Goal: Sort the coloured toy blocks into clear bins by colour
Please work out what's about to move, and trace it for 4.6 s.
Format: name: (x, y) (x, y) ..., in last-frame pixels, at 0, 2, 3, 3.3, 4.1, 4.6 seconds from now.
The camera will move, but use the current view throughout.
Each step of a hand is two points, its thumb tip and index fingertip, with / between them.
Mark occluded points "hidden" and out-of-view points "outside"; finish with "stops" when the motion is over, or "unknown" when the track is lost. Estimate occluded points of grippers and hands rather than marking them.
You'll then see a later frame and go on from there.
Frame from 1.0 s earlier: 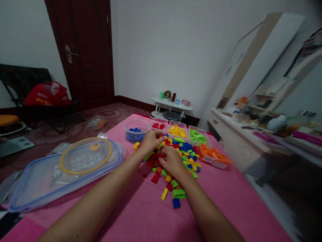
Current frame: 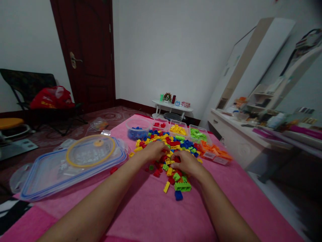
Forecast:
bunch of red blocks: hidden hidden hidden (174, 145) (179, 137) (172, 137)
left hand: (163, 153)/(169, 153) (181, 143)/(181, 142) (168, 146)/(170, 146) (169, 147)/(170, 147) (172, 144)/(172, 141) (172, 145)/(171, 140)
right hand: (172, 165)/(172, 161) (176, 146)/(178, 144) (180, 129)/(180, 126) (172, 148)/(173, 140) (181, 135)/(180, 136) (173, 140)/(175, 135)

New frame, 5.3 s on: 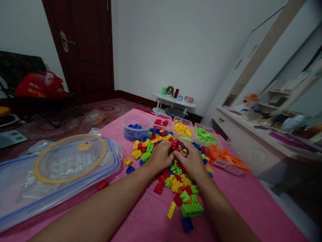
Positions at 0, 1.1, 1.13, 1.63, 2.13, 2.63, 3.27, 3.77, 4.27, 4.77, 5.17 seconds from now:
right hand: (176, 152)/(175, 141) (156, 129)/(150, 119) (155, 130)/(150, 119) (150, 135)/(148, 132) (165, 140)/(164, 143) (185, 150)/(181, 149) (194, 157)/(192, 153) (193, 150)/(190, 147) (195, 124)/(194, 120) (185, 143)/(184, 137) (193, 142)/(194, 143)

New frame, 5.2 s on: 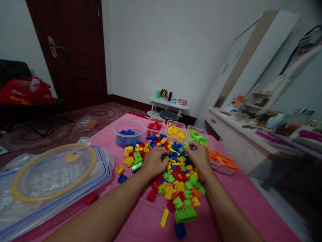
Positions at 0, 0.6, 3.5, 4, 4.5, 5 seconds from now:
lime green block: hidden hidden (140, 147) (146, 137) (190, 134) hidden
right hand: (185, 145)/(187, 146) (186, 153)/(186, 151) (143, 150)/(139, 145) (147, 140)/(141, 134) (191, 134)/(191, 135) (197, 142)/(195, 141)

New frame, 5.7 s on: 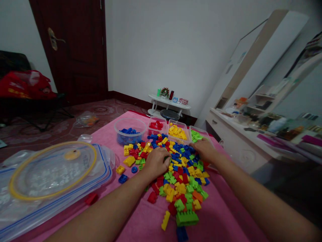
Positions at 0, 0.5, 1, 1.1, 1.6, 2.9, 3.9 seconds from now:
small red block: hidden (172, 151) (172, 146) (168, 138) hidden hidden hidden
left hand: (168, 158)/(171, 159) (169, 156)/(172, 143) (174, 150)/(170, 151) (171, 142)/(167, 144) (166, 117)/(163, 113) (168, 133)/(164, 139) (193, 217)/(191, 180)
right hand: (199, 151)/(192, 149) (176, 155)/(176, 145) (184, 150)/(182, 149) (184, 150)/(181, 150) (184, 151)/(182, 152) (179, 154)/(177, 156) (186, 150)/(183, 151)

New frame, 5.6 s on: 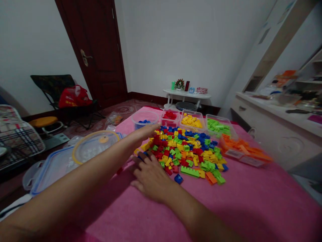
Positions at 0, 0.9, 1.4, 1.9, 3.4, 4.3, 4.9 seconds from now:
bunch of yellow blocks: hidden hidden hidden hidden (189, 143) (190, 136) (195, 126)
left hand: (161, 123)/(160, 129) (167, 114)/(169, 119) (175, 125)/(177, 126) (169, 138)/(173, 138) (177, 135)/(176, 134) (180, 132)/(180, 129) (177, 131)/(180, 131)
right hand: (133, 182)/(132, 171) (141, 159)/(140, 155) (192, 139)/(189, 138) (189, 143)/(185, 142) (187, 143)/(183, 143) (181, 135)/(181, 131) (187, 129)/(190, 125)

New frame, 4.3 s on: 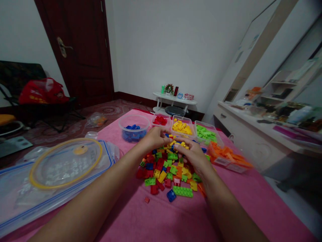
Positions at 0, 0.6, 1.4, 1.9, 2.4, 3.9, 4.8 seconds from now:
bunch of yellow blocks: (183, 145) (187, 134) hidden hidden hidden hidden hidden
lime green block: (173, 157) (173, 157) (179, 157) (179, 148) (210, 125) hidden hidden
left hand: (173, 141)/(172, 136) (169, 138)/(172, 139) (174, 155)/(174, 153) (180, 143)/(178, 139) (182, 152)/(183, 151) (179, 164)/(184, 160) (169, 143)/(172, 143)
right hand: (174, 145)/(174, 140) (180, 136)/(182, 133) (182, 160)/(181, 157) (177, 157)/(176, 147) (209, 130)/(214, 119) (189, 149)/(189, 153) (210, 142)/(209, 141)

